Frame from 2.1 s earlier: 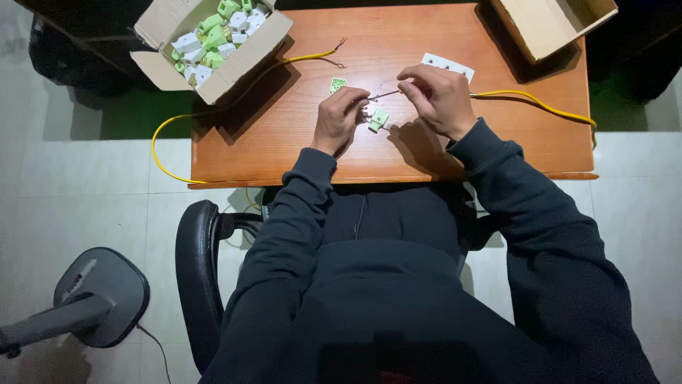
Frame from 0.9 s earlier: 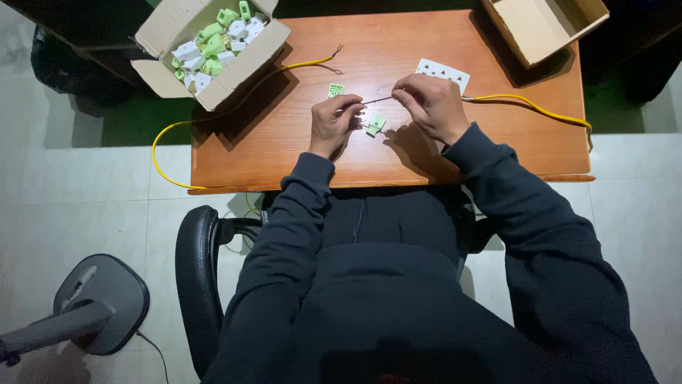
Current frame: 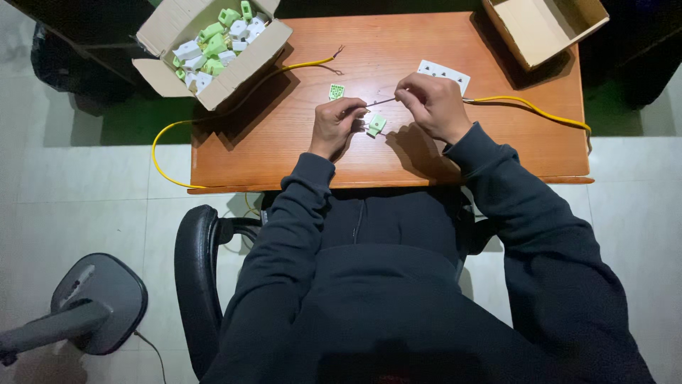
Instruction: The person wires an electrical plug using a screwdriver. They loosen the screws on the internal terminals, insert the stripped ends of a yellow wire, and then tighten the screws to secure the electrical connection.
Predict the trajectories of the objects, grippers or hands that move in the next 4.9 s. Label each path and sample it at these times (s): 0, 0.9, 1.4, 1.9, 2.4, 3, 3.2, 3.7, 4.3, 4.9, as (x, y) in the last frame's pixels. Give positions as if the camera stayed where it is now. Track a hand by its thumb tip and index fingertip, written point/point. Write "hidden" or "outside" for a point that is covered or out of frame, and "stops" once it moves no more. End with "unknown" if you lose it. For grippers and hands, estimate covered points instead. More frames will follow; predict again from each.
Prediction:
right hand: (397, 88)/(397, 89) (400, 90)/(401, 95) (399, 90)/(402, 93) (399, 89)/(401, 94) (396, 91)/(400, 95) (399, 88)/(404, 95) (399, 89)/(400, 92) (398, 88)/(400, 85) (400, 89)/(398, 75) (405, 84)/(406, 80)

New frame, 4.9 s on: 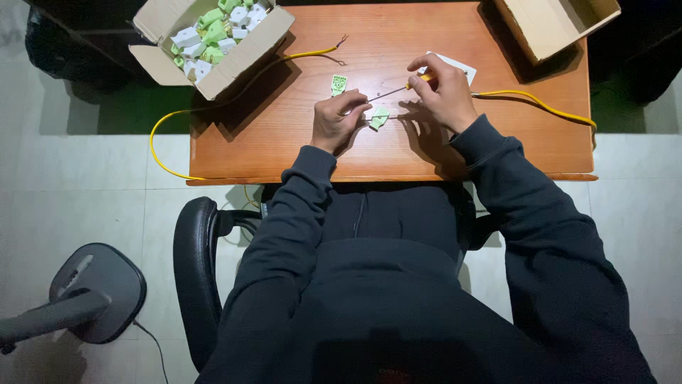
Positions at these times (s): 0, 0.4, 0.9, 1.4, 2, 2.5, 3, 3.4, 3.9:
screwdriver with orange-yellow handle: (407, 86) (406, 86) (407, 87) (406, 85) (411, 75) (389, 86) stops
yellow electrical cable: (288, 58) (288, 58) (288, 58) (288, 58) (288, 58) (288, 58) (288, 58) (288, 58) (278, 81)
left hand: (369, 104)/(366, 103) (368, 103)/(359, 80) (369, 105)/(361, 83) (367, 105)/(361, 85) (365, 100)/(360, 82) (362, 96)/(356, 88) (372, 111)/(367, 100) (334, 79)/(329, 64) (351, 71)/(351, 66)
right hand: (410, 76)/(410, 72) (411, 85)/(407, 70) (413, 68)/(405, 79) (412, 78)/(403, 69) (419, 67)/(410, 66) (399, 103)/(395, 96) (376, 108)/(377, 106) (383, 97)/(389, 103) (389, 94)/(390, 98)

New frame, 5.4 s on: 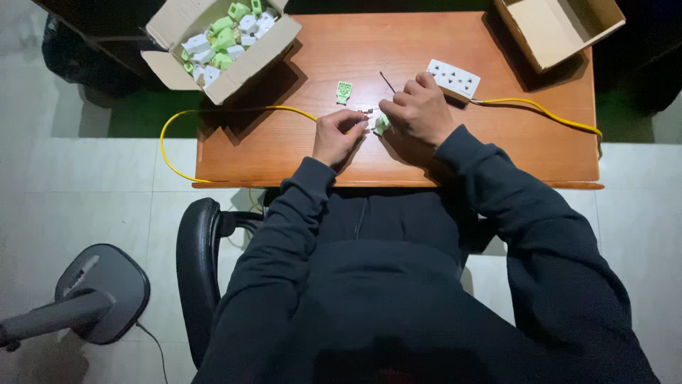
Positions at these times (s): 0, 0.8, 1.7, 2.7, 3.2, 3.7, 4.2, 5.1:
left hand: (367, 124)/(367, 114) (359, 126)/(359, 118) (370, 105)/(372, 98) (370, 102)/(369, 97) (367, 95)/(367, 98) (366, 95)/(366, 99) (372, 102)/(367, 98) (373, 107)/(370, 99)
right hand: (388, 107)/(386, 106) (395, 101)/(394, 101) (391, 98)/(390, 97) (387, 92)/(390, 94) (387, 93)/(392, 101) (388, 92)/(386, 100) (395, 89)/(391, 97) (381, 97)/(385, 99)

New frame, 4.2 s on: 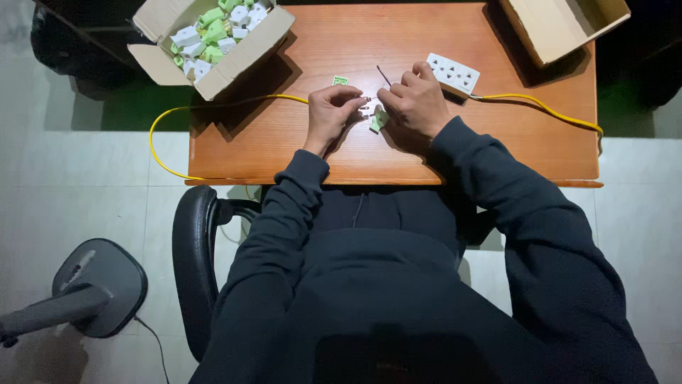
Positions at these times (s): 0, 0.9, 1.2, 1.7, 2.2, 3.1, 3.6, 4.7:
right hand: (391, 86)/(387, 94) (377, 94)/(381, 96) (375, 93)/(383, 98) (392, 95)/(404, 92) (402, 80)/(399, 86) (378, 88)/(384, 83) (371, 83)/(401, 86) (372, 84)/(402, 84)

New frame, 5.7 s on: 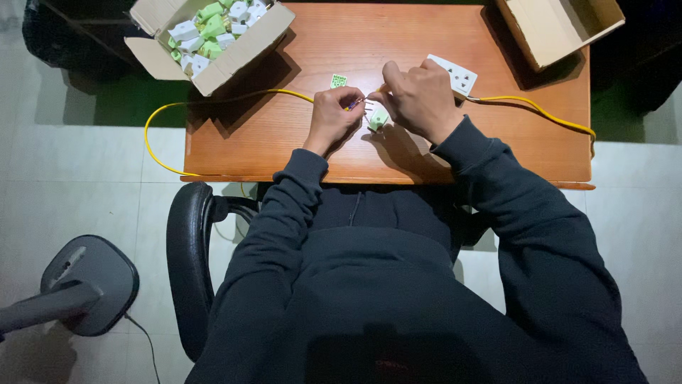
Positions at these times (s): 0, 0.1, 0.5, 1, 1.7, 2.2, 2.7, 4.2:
screwdriver with orange-yellow handle: (383, 90) (382, 88) (383, 89) (380, 91) (386, 92) (388, 76) (376, 81) (373, 79)
left hand: (361, 102)/(365, 102) (362, 102)/(363, 105) (360, 102)/(363, 102) (359, 104)/(363, 105) (358, 102)/(361, 104) (355, 101)/(357, 95) (349, 92)/(350, 89) (354, 98)/(354, 91)
right hand: (365, 94)/(397, 86) (377, 89)/(386, 79) (366, 92)/(398, 86) (377, 90)/(384, 82) (368, 89)/(403, 96) (388, 77)/(407, 84) (366, 96)/(374, 91) (367, 96)/(374, 94)

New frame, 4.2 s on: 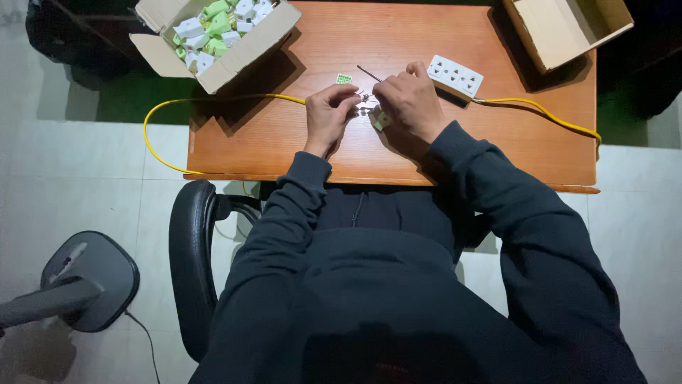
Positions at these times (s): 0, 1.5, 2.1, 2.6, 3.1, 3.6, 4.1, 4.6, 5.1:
screwdriver with orange-yellow handle: (378, 80) (379, 80) (386, 88) (398, 78) (387, 89) (383, 92) (386, 90) (381, 88) (366, 88)
small metal plug pin: (364, 97) hidden (368, 110) (368, 109) (369, 109) (370, 108) hidden hidden hidden
small metal plug pin: (364, 110) (367, 102) (370, 97) (365, 99) stops
left hand: (360, 98)/(359, 92) (365, 102)/(364, 101) (365, 101)/(362, 102) (360, 102)/(361, 102) (362, 101)/(362, 104) (362, 102)/(361, 105) stops
right hand: (373, 96)/(380, 95) (367, 98)/(367, 96) (389, 88)/(395, 87) (395, 77)/(404, 76) (388, 82)/(394, 87) (372, 95)/(399, 90) (365, 102)/(402, 83) (373, 88)/(384, 78) (372, 73)/(372, 75)

